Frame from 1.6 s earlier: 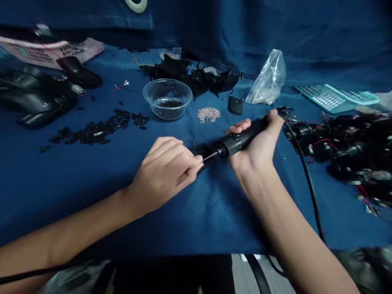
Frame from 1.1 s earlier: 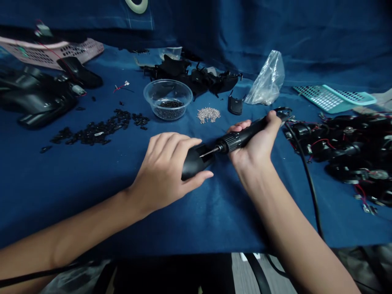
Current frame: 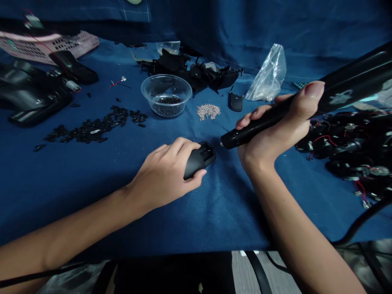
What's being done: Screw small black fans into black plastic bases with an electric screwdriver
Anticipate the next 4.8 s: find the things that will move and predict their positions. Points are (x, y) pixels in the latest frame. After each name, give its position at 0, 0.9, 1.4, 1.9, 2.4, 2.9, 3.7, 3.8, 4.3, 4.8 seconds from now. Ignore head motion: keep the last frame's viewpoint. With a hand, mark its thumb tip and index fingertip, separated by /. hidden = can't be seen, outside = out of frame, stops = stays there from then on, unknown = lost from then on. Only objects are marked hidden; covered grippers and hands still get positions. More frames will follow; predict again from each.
black corded electric screwdriver: (300, 105) (299, 104) (298, 104) (297, 103) (297, 103) (297, 103) (306, 102) (316, 100) (324, 107) (334, 107)
black plastic base housing: (189, 163) (189, 163) (189, 163) (189, 163) (189, 163) (189, 163) (189, 163) (188, 162) (203, 157) (204, 158)
left hand: (198, 169)/(199, 149) (199, 169)/(199, 150) (199, 169)/(201, 149) (199, 170)/(201, 149) (199, 169)/(201, 150) (198, 169)/(200, 150) (199, 168)/(201, 149) (202, 171)/(203, 151) (211, 150)/(205, 149) (217, 147)/(208, 151)
right hand: (322, 82)/(277, 103) (318, 84)/(273, 104) (310, 85)/(269, 104) (307, 86)/(269, 103) (307, 87)/(269, 105) (307, 86)/(269, 105) (332, 79)/(285, 101) (340, 79)/(289, 100) (351, 84)/(299, 103) (374, 80)/(309, 98)

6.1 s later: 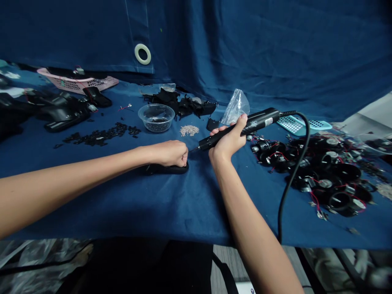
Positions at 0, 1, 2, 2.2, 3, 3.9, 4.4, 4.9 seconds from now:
black corded electric screwdriver: (240, 127) (232, 112) (223, 113) (220, 116) (217, 122) (213, 120) (211, 122) (216, 119)
left hand: (182, 163)/(181, 165) (176, 155)/(180, 154) (176, 172)/(182, 152) (176, 172)/(181, 153) (176, 172)/(181, 156) stops
right hand: (248, 114)/(234, 124) (239, 103)/(234, 112) (228, 109)/(230, 105) (223, 111)/(224, 110) (216, 112)/(215, 116) (209, 111)/(209, 118) (205, 114)/(206, 120) (217, 112)/(215, 116)

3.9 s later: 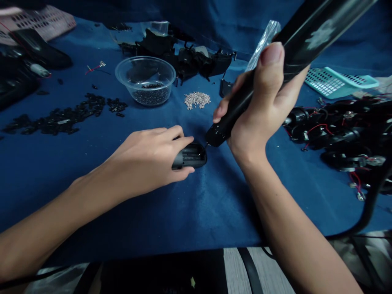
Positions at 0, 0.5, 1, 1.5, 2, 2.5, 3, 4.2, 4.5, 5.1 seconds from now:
black corded electric screwdriver: (276, 65) (272, 70) (283, 64) (275, 95) (262, 97) (259, 100) (237, 112) (301, 68) (299, 69) (297, 67)
black plastic base housing: (178, 157) (178, 158) (178, 157) (176, 156) (187, 157) (195, 161) (184, 155) (175, 153) stops
left hand: (190, 167)/(193, 142) (189, 167)/(193, 144) (189, 167)/(192, 141) (193, 169)/(191, 136) (205, 157)/(198, 149) (194, 148)/(193, 152) (198, 149)/(191, 140) (188, 163)/(181, 141) stops
right hand: (277, 39)/(263, 63) (268, 47)/(253, 69) (298, 40)/(278, 57) (315, 65)/(279, 80) (298, 66)/(271, 79) (292, 73)/(267, 86) (265, 88)/(244, 99) (318, 35)/(300, 60) (309, 41)/(295, 61) (293, 45)/(316, 30)

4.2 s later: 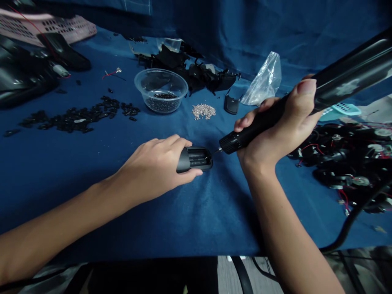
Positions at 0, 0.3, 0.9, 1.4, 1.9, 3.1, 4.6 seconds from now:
right hand: (314, 81)/(299, 95) (307, 84)/(295, 95) (295, 86)/(312, 77) (296, 85)/(294, 88) (299, 85)/(306, 81) (298, 88)/(305, 88) (299, 84)/(293, 94)

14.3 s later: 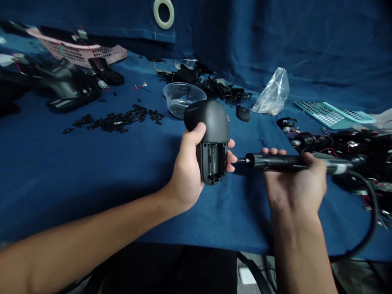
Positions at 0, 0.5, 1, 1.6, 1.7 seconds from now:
black corded electric screwdriver: (297, 163) (254, 152) (258, 153) (264, 151) (265, 150)
black plastic base housing: (210, 139) (182, 92) (200, 134) (189, 136) (189, 136)
left hand: (202, 118)/(231, 134) (186, 84)/(192, 96) (204, 145)/(205, 123) (232, 157)/(222, 158) (231, 154)/(219, 158)
right hand: (304, 154)/(300, 154) (258, 143)/(259, 147) (265, 143)/(264, 148) (275, 142)/(272, 147) (277, 141)/(274, 146)

